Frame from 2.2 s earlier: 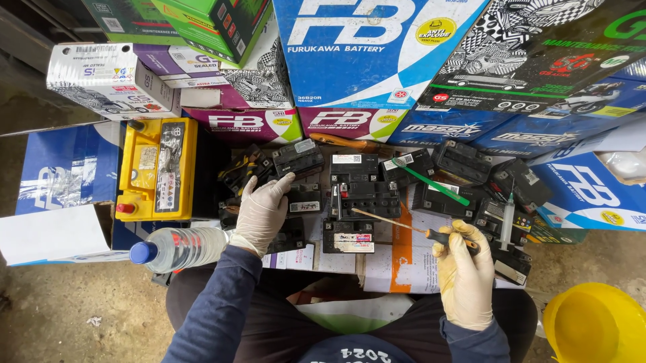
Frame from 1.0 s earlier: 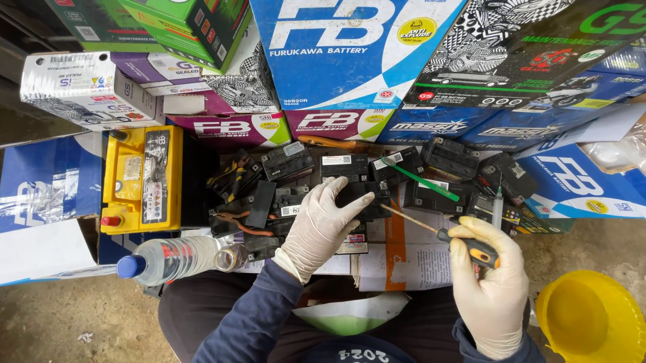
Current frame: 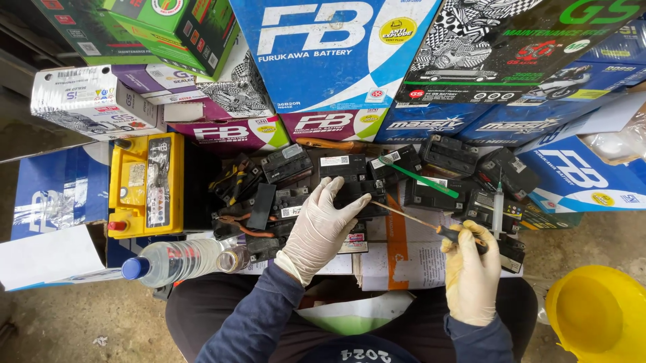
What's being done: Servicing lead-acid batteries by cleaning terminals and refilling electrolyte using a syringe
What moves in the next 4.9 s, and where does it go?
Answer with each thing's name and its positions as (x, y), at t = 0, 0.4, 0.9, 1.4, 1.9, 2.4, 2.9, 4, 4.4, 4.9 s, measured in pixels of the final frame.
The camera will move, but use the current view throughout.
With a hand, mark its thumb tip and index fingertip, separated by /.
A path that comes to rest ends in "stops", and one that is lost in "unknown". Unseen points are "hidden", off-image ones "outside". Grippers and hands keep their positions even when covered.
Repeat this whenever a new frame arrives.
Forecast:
screwdriver with black and orange handle: (430, 226) (428, 228) (396, 245) (406, 231) (412, 231) (442, 228) (435, 212) (452, 207) (453, 208) (445, 215)
left hand: (352, 215)/(368, 195) (360, 226)/(360, 200) (321, 240)/(317, 240) (266, 211)/(268, 187) (287, 204)/(299, 182) (292, 199)/(299, 179) (370, 219)/(373, 184) (370, 218)/(378, 198) stops
right hand: (466, 233)/(468, 226) (465, 236)/(471, 227) (432, 247)/(432, 234) (444, 237)/(446, 225) (449, 238)/(452, 227) (480, 236)/(490, 225) (453, 216)/(462, 196) (485, 207)/(502, 196) (489, 205)/(502, 195) (485, 216)/(492, 208)

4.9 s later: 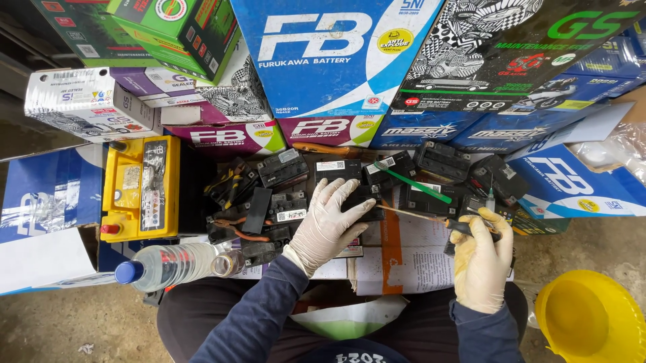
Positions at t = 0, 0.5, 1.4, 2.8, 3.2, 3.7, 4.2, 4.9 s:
screwdriver with black and orange handle: (439, 220) (415, 238) (406, 231) (393, 185) stops
left hand: (367, 223)/(372, 201) (345, 240)/(338, 240) (271, 205)/(279, 177) (292, 212)/(295, 187) (302, 213)/(304, 188) (314, 215)/(320, 190) (328, 221)/(336, 196) (337, 226)/(344, 201)
right hand: (477, 222)/(484, 213) (454, 233)/(458, 220) (445, 230)/(448, 220) (407, 199)/(414, 178) (405, 197)/(404, 177) (410, 202)/(411, 178) (432, 215)/(438, 192) (480, 222)/(499, 205)

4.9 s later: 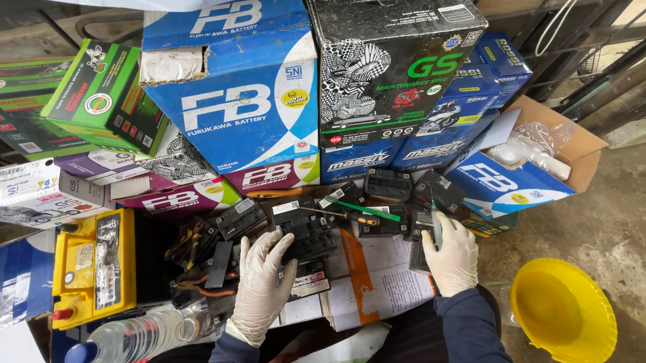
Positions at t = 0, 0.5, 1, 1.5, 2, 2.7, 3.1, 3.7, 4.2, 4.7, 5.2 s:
clear plastic syringe with needle: (437, 228) (436, 222) (440, 217) (459, 249) (537, 300) (562, 294) (537, 286) (526, 273) (528, 269) (517, 269) (513, 269)
left hand: (292, 262)/(291, 237) (293, 262)/(290, 236) (293, 262)/(290, 236) (369, 286)/(376, 265) (516, 313)/(531, 302) (541, 317)/(553, 310) (521, 308)/(529, 302) (514, 290)/(519, 292) (517, 286)/(522, 288) (503, 284)/(503, 284) (517, 291)/(516, 286)
right hand: (425, 233)/(439, 213) (429, 228)/(441, 210) (439, 224)/(446, 208) (464, 251)/(481, 227) (536, 298)/(536, 280) (540, 321)/(540, 287) (523, 304)/(535, 282) (510, 291)/(517, 271) (508, 286)/(518, 268) (511, 286)/(512, 268) (505, 289)/(506, 269)

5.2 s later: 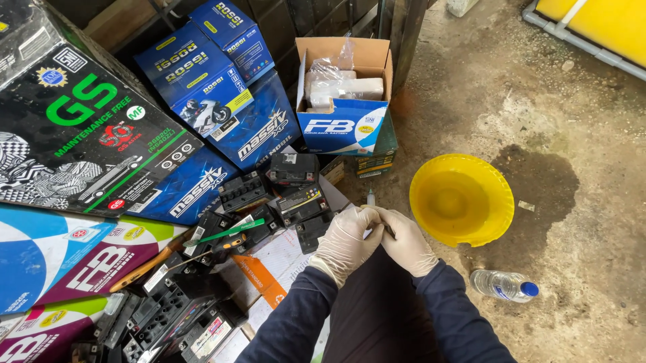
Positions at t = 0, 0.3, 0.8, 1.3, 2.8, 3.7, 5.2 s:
clear plastic syringe with needle: (370, 208) (370, 206) (370, 199) (372, 199) (361, 217) (200, 360) (52, 353)
left hand: (382, 227)/(377, 224) (379, 222)/(373, 225) (374, 219)/(368, 219) (375, 217)/(379, 209) (350, 236)/(354, 207) outside/(192, 357) (53, 360)/(55, 340)
right hand: (379, 227)/(368, 210) (376, 222)/(366, 210) (374, 218)/(364, 205) (375, 219)/(371, 197) (362, 229)/(357, 212) outside/(197, 329) (44, 343)/(39, 336)

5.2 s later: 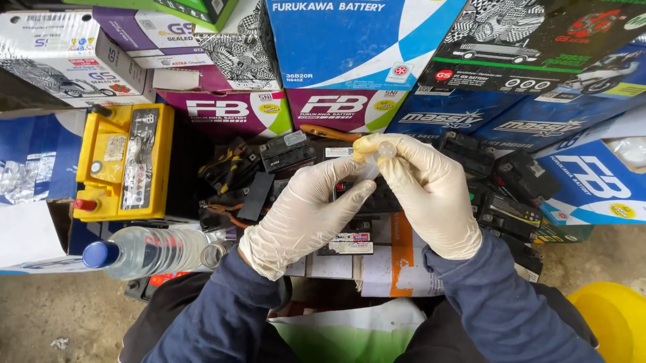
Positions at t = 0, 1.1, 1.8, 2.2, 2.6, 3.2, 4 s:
clear plastic syringe with needle: (371, 168) (354, 169) (350, 179) (344, 178) (346, 173) (348, 169) (348, 166)
left hand: (379, 179)/(388, 161) (356, 184)/(367, 166) (351, 190)/(361, 172) (351, 191)/(362, 174) (341, 166)/(340, 185) (348, 160)/(363, 175) (342, 151)/(350, 176)
right hand: (377, 154)/(367, 141) (353, 163)/(349, 152) (349, 176)/(344, 163) (341, 176)/(337, 162) (351, 166)/(339, 152) (351, 159)/(337, 147) (353, 148)/(346, 144)

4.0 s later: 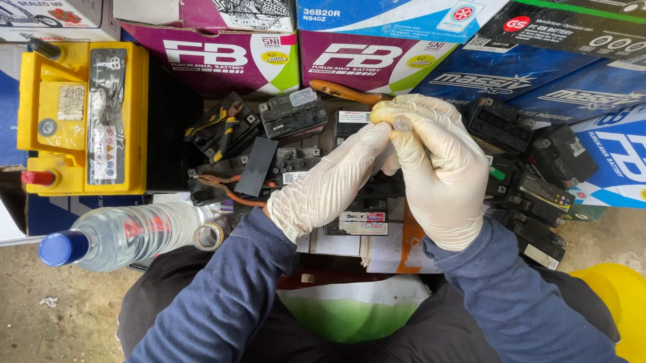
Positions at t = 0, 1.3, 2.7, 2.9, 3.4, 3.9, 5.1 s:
clear plastic syringe with needle: (389, 147) (384, 147) (383, 150) (383, 149) (388, 144) (395, 144) (440, 129)
left hand: (383, 127)/(389, 159) (380, 131)/(382, 165) (390, 128)/(394, 153) (385, 133)/(405, 140) (378, 138)/(383, 166) (388, 140)/(415, 146) (403, 144)/(439, 154)
right hand: (400, 124)/(386, 115) (398, 124)/(385, 113) (393, 131)/(377, 123) (389, 131)/(376, 121) (401, 117)/(384, 110) (405, 121)/(387, 117) (476, 85)/(445, 87)

